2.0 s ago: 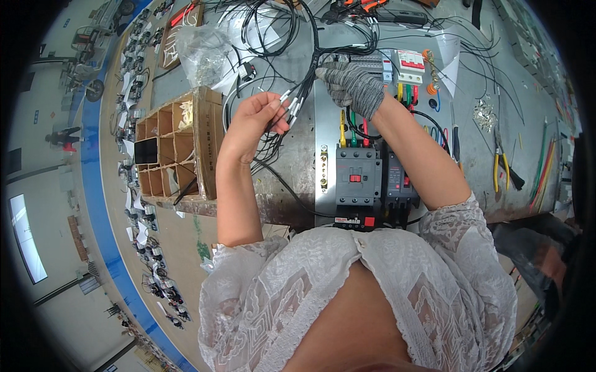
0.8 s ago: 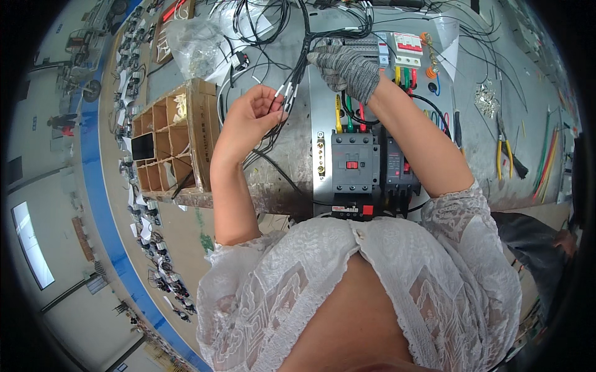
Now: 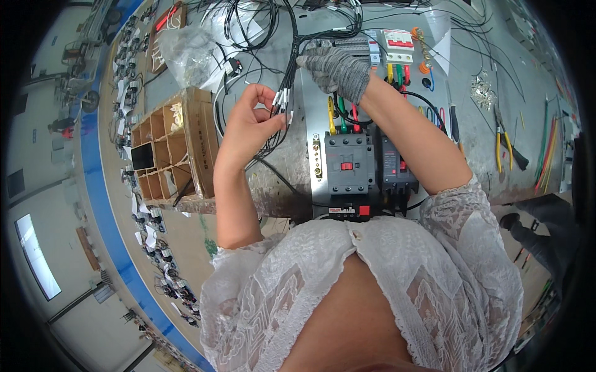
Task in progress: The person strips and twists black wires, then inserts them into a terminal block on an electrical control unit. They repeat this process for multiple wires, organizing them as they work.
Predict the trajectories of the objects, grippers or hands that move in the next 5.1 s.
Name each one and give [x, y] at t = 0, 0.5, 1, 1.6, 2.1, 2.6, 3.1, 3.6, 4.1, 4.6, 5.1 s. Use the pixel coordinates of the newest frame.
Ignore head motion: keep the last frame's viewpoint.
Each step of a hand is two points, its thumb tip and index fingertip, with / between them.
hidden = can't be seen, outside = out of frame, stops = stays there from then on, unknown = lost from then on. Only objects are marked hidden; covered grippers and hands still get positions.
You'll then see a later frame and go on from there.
left hand: [286, 120]/[275, 101] [270, 103]/[265, 91] [281, 135]/[277, 131] [285, 129]/[281, 130] [279, 123]/[267, 112] [266, 108]/[258, 102] [275, 117]/[266, 101] [276, 119]/[265, 115] [272, 112]/[266, 115] [269, 108]/[272, 106] [267, 101]/[265, 98]

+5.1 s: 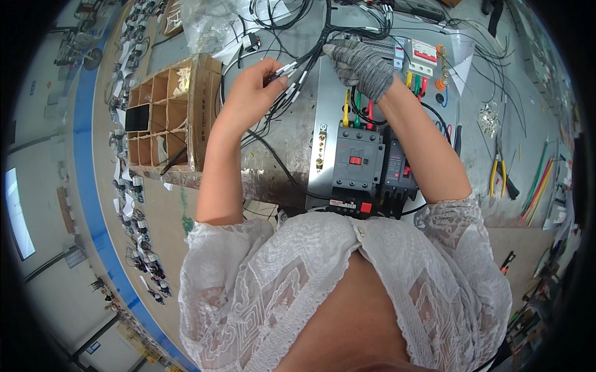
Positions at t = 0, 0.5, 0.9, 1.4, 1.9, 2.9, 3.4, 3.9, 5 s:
black wire harness with white sleeves: [325, 35] [325, 35] [326, 34] [323, 36] [325, 35] [319, 36] [315, 38] [319, 38] [292, 30]
left hand: [284, 81]/[283, 77] [287, 82]/[284, 80] [287, 92]/[283, 78] [294, 105]/[286, 103] [296, 99]/[289, 97] [283, 168]/[275, 168] [303, 49]/[305, 50] [315, 51]/[317, 57] [286, 47]/[291, 49]
right hand: [325, 48]/[335, 55] [323, 48]/[333, 56] [323, 49]/[332, 55] [323, 49]/[331, 55] [325, 49]/[337, 55] [315, 48]/[318, 55] [314, 55]/[315, 61] [314, 59]/[316, 66] [431, 35]/[430, 27]

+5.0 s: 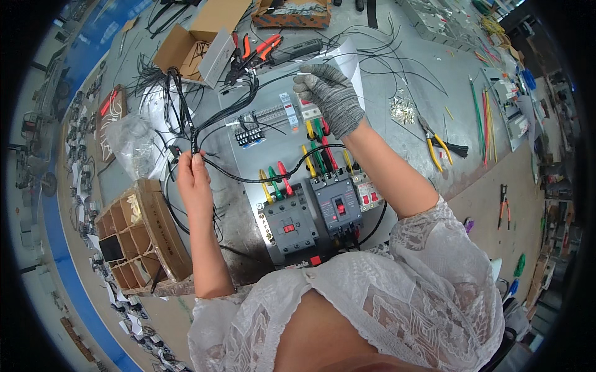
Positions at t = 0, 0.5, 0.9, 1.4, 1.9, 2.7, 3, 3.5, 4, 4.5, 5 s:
black wire harness with white sleeves: [195, 141] [196, 145] [208, 148] [209, 147] [217, 148] [212, 146] [213, 147] [209, 146] [209, 148] [210, 150] [223, 146]
left hand: [198, 155]/[203, 154] [201, 159]/[205, 157] [210, 164]/[213, 162] [212, 166]/[214, 163] [219, 166]/[220, 163] [211, 162]/[215, 160] [211, 162]/[214, 160] [212, 163]/[214, 160] [212, 164]/[215, 161] [213, 166]/[213, 163] [226, 163]/[226, 160]
right hand: [307, 78]/[303, 70] [275, 96]/[264, 114] [264, 58]/[253, 62] [270, 68]/[269, 80] [277, 63]/[269, 65] [304, 91]/[299, 77] [358, 98]/[352, 94] [406, 82]/[409, 82] [332, 108]/[333, 110] [290, 51]/[295, 46] [272, 65]/[259, 60]

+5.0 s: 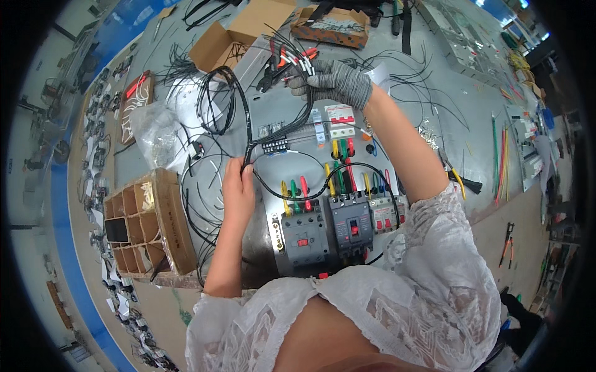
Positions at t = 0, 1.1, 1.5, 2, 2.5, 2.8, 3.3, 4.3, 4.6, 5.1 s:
black wire harness with white sleeves: [249, 151] [288, 139] [287, 143] [290, 142] [283, 139] [258, 152] [258, 139] [271, 128] [267, 131] [271, 135]
left hand: [249, 168]/[249, 165] [303, 79]/[303, 79] [297, 85]/[296, 79] [300, 91]/[284, 82] [302, 92]/[292, 76] [245, 140]/[248, 145] [257, 140]/[265, 148] [264, 137]/[268, 146] [262, 138]/[270, 148] [258, 149]/[272, 148]
right hand: [309, 80]/[296, 72] [306, 92]/[305, 77] [309, 92]/[308, 83] [307, 95]/[310, 81] [308, 97]/[307, 88] [319, 78]/[307, 79] [318, 61]/[310, 65] [319, 47]/[314, 50] [323, 41]/[318, 43] [323, 41]/[318, 42]

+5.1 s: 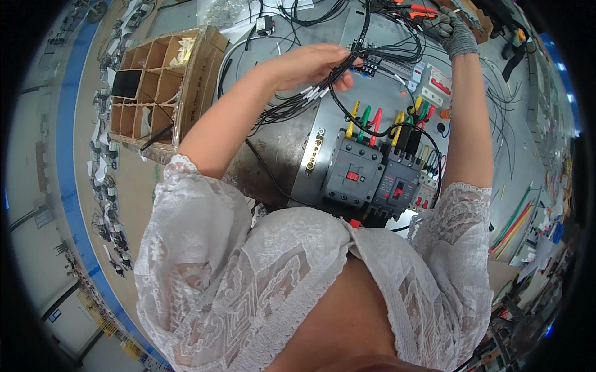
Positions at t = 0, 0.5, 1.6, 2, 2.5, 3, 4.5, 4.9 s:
black wire harness with white sleeves: [357, 53] [356, 55] [356, 48] [354, 49] [358, 50] [352, 49] [342, 51] [346, 53]
left hand: [348, 56]/[358, 65] [318, 101]/[334, 91] [356, 52]/[355, 69] [357, 55]/[349, 69] [352, 51]/[357, 66] [357, 52]/[356, 60] [332, 53]/[347, 50] [326, 62]/[340, 61]
right hand: [449, 12]/[445, 9] [447, 8]/[440, 5] [449, 10]/[443, 9] [445, 5]/[442, 3] [469, 12]/[462, 7] [476, 47]/[470, 40] [360, 62]/[361, 60] [360, 59]/[364, 54]

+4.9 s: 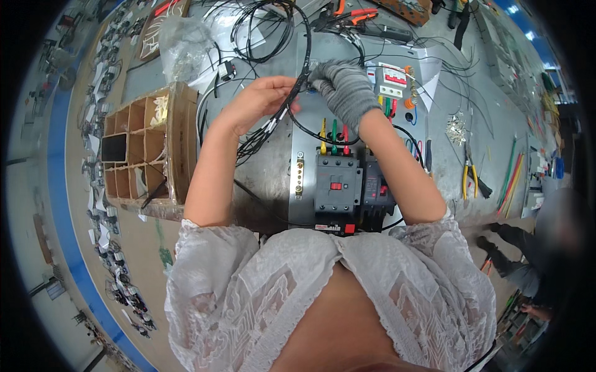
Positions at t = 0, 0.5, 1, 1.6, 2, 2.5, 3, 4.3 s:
left hand: [288, 91]/[301, 86] [294, 96]/[301, 85] [298, 96]/[306, 88] [300, 88]/[295, 86] [302, 87]/[299, 83] [298, 89]/[299, 80] [301, 89]/[302, 74] [256, 131]/[256, 124]
right hand: [317, 79]/[320, 73] [299, 111]/[307, 107] [304, 105]/[311, 102] [320, 67]/[317, 57] [308, 93]/[310, 102] [299, 79]/[303, 93] [299, 75]/[302, 88] [303, 81]/[306, 91]

